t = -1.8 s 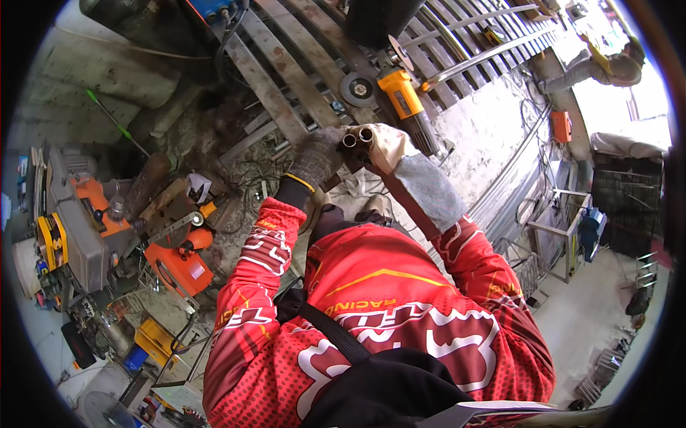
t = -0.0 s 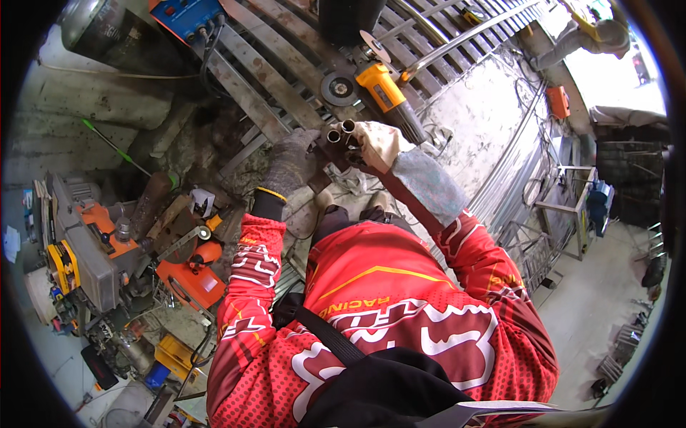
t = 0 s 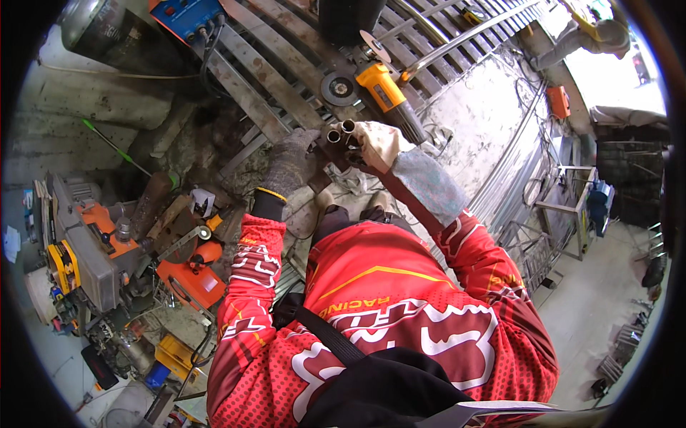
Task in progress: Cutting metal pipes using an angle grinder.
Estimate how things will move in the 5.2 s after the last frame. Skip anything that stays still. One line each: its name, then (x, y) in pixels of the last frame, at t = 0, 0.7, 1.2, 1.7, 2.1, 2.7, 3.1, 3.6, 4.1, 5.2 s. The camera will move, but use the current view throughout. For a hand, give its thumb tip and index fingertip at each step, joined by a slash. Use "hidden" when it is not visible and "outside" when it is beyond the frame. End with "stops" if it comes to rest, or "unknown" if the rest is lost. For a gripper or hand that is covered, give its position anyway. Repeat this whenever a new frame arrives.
pair of short steel pipes: (341, 135) (340, 131) (344, 134) (344, 134) (338, 131) (341, 139) (343, 145) (346, 152) (343, 139) (346, 136)
left hand: (313, 154)/(319, 132) (326, 150)/(324, 121) (294, 144)/(296, 117) (299, 159)/(294, 123) (318, 155)/(312, 125) (307, 157)/(304, 137) (320, 154)/(319, 137) (348, 153)/(341, 141) (347, 156)/(345, 144) (329, 115)/(342, 119)
right hand: (356, 141)/(349, 134) (354, 134)/(342, 122) (367, 156)/(355, 131) (384, 153)/(375, 123) (343, 140)/(332, 106) (328, 151)/(318, 136) (337, 150)/(331, 138) (362, 148)/(350, 136) (354, 154)/(352, 136) (365, 180)/(378, 124)

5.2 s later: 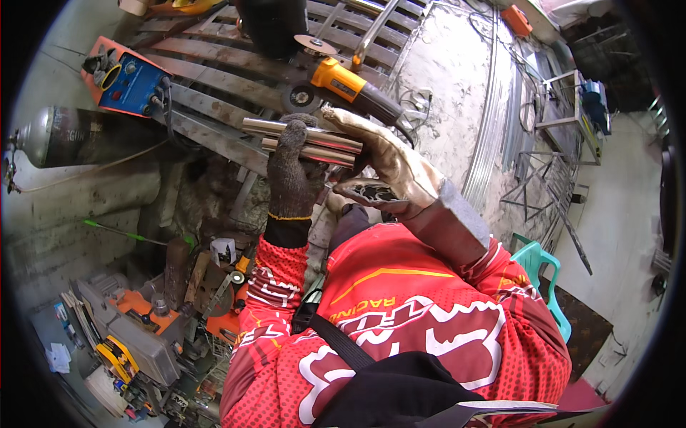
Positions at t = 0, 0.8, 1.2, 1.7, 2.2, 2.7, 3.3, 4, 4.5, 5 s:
pair of short steel pipes: (305, 141) (395, 142) (458, 143) (494, 131) (542, 136) (584, 144) (591, 118) (584, 76) (603, 79) (603, 81)
left hand: (291, 126)/(306, 125) (335, 131)/(348, 132) (375, 125)/(384, 124) (405, 107)/(407, 107) (464, 101)/(469, 110) (532, 130)/(528, 125) (546, 90)/(549, 102) (537, 69)/(543, 83) (571, 66)/(573, 77) (575, 75)/(576, 87)
right hand: (344, 175)/(335, 117) (401, 157)/(382, 124) (423, 184)/(424, 122) (460, 170)/(456, 112) (506, 162)/(503, 121) (551, 164)/(551, 135) (563, 123)/(565, 110) (572, 85)/(576, 80) (578, 87)/(582, 81) (581, 96)/(585, 91)

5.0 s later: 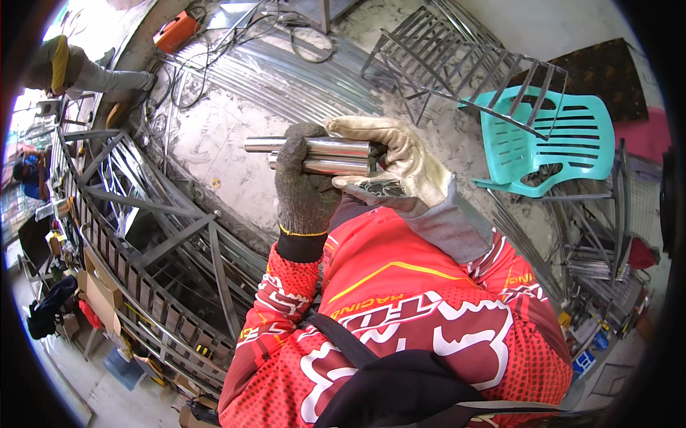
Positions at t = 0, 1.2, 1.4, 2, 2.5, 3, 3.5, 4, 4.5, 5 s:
pair of short steel pipes: (313, 154) (310, 144) (306, 140) (294, 46) outside outside outside outside outside outside
left hand: (289, 138)/(313, 127) (318, 135)/(318, 127) (306, 123)/(314, 119) (286, 32)/(292, 42) outside outside outside outside outside outside
right hand: (343, 188)/(329, 128) (333, 167)/(328, 126) (328, 162)/(323, 121) (321, 54)/(317, 39) outside outside outside outside outside outside

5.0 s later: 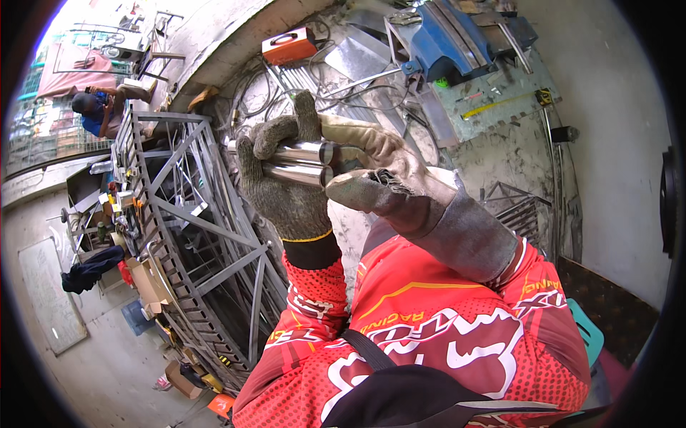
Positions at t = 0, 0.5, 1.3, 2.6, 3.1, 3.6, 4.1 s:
pair of short steel pipes: (287, 162) (289, 162) (290, 156) (299, 153) (336, 173) (392, 193) (406, 180)
right hand: (338, 189)/(321, 125) (332, 187)/(306, 138) (323, 179)/(299, 134) (355, 172)/(333, 129) (458, 145)/(455, 144) (476, 99)/(473, 96) (474, 110)/(467, 110)

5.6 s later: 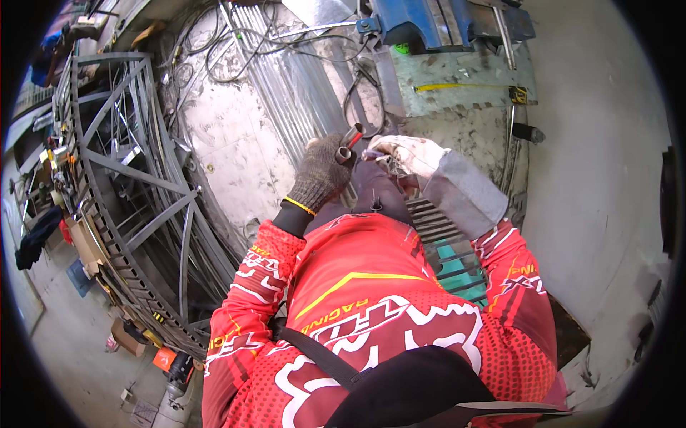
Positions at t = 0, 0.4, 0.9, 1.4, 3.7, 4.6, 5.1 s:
pair of short steel pipes: (348, 146) (357, 163) (364, 181) (350, 161) (329, 130) (321, 136) (322, 142)
marker pen: (376, 157) (373, 168) (377, 170) (381, 173) (341, 158) (376, 163) (374, 178)
left hand: (349, 153)/(344, 148) (365, 170)/(358, 165) (370, 186)/(369, 179) (351, 170)/(347, 162) (324, 141)/(315, 136) (338, 155)/(332, 157) (343, 166)/(341, 165)
right hand: (379, 160)/(371, 152) (378, 170)/(370, 164) (377, 187)/(367, 179) (395, 180)/(382, 164) (356, 172)/(349, 153) (384, 185)/(378, 156) (398, 207)/(389, 173)

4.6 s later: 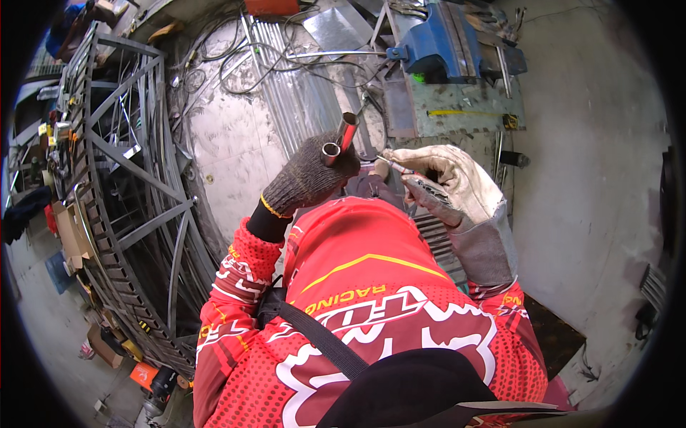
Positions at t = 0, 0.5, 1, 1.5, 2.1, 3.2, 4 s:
pair of short steel pipes: (340, 141) (341, 146) (360, 155) (340, 149) (229, 262) (240, 384) (214, 392)
marker pen: (394, 166) (391, 179) (398, 183) (366, 168) (257, 259) (207, 361) (194, 384)
left hand: (355, 161)/(348, 163) (359, 171)/(357, 170) (372, 180)/(367, 175) (356, 167)/(342, 158) (248, 269)/(247, 264) (237, 379)/(239, 380) (217, 393)/(214, 392)
right hand: (402, 185)/(395, 161) (415, 207)/(406, 177) (410, 198)/(400, 172) (370, 175)/(358, 168) (265, 258)/(261, 249) (206, 357)/(206, 358) (185, 376)/(183, 375)

